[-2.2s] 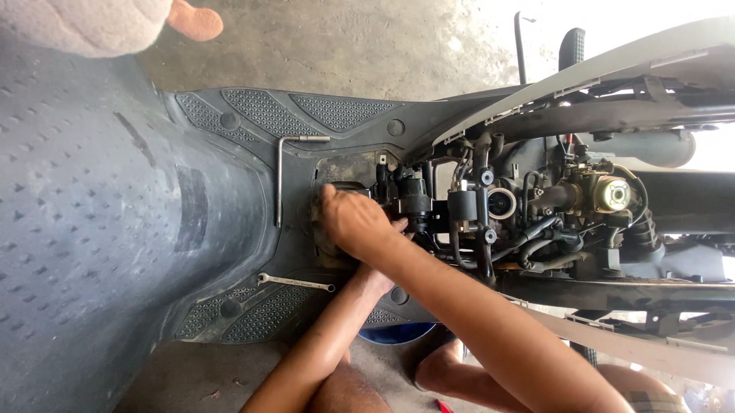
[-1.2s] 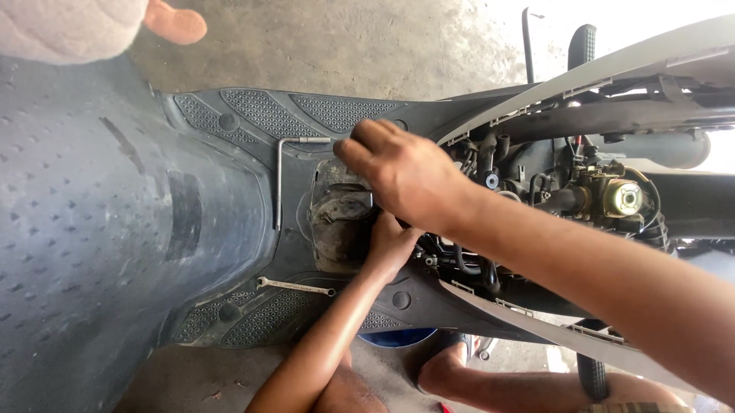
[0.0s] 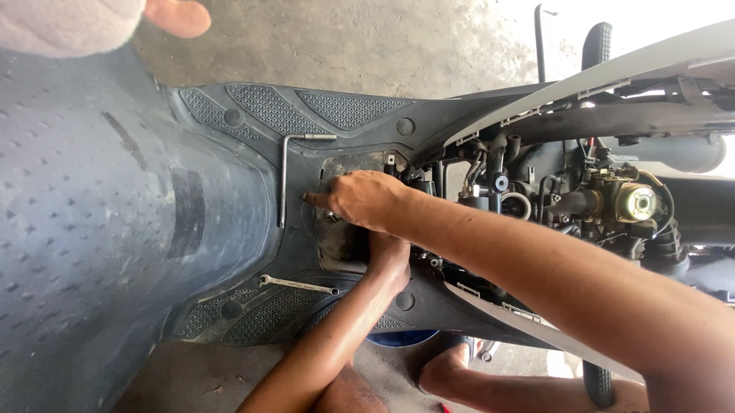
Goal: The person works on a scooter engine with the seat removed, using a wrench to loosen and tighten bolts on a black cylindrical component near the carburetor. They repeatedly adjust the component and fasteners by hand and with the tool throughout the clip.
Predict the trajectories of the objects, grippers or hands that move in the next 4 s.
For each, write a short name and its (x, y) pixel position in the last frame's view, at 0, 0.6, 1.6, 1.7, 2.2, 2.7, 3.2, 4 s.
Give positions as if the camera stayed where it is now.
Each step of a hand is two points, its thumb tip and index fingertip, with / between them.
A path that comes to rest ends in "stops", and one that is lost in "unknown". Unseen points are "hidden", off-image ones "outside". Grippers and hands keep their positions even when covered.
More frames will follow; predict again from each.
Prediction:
metal socket wrench: (333, 213) (359, 196) hidden hidden (330, 212) (323, 201) (326, 205) (346, 181)
left hand: (414, 209)/(402, 200) (410, 221)/(415, 223) (414, 222)/(413, 229) (414, 221)/(413, 224) (416, 219)/(410, 215) (413, 218)/(406, 207) (412, 222)/(404, 208) (409, 220)/(410, 210)
right hand: (339, 201)/(304, 196) (337, 233)/(331, 214) (331, 242)/(331, 233) (329, 248)/(327, 236) (329, 215)/(330, 214) (336, 207)/(334, 200) (325, 208)/(328, 200) (368, 174)/(347, 161)

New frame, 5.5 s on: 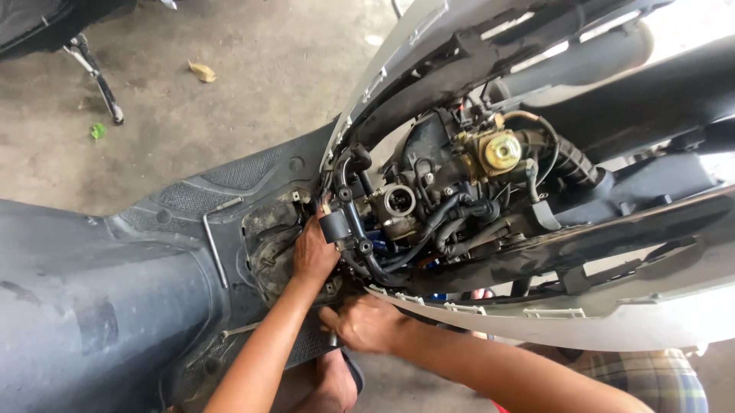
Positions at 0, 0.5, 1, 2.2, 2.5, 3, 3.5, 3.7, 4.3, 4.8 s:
metal socket wrench: (334, 333) (327, 333) (336, 373) hidden hidden hidden hidden hidden hidden hidden
right hand: (335, 332)/(337, 317) (333, 329)/(317, 307) (313, 383)/(317, 359) (373, 215)/(370, 209) (346, 249)/(335, 216) (347, 258)/(341, 221) (352, 244)/(346, 223) (354, 243)/(347, 225) (358, 237)/(350, 226) (353, 224)/(347, 219)

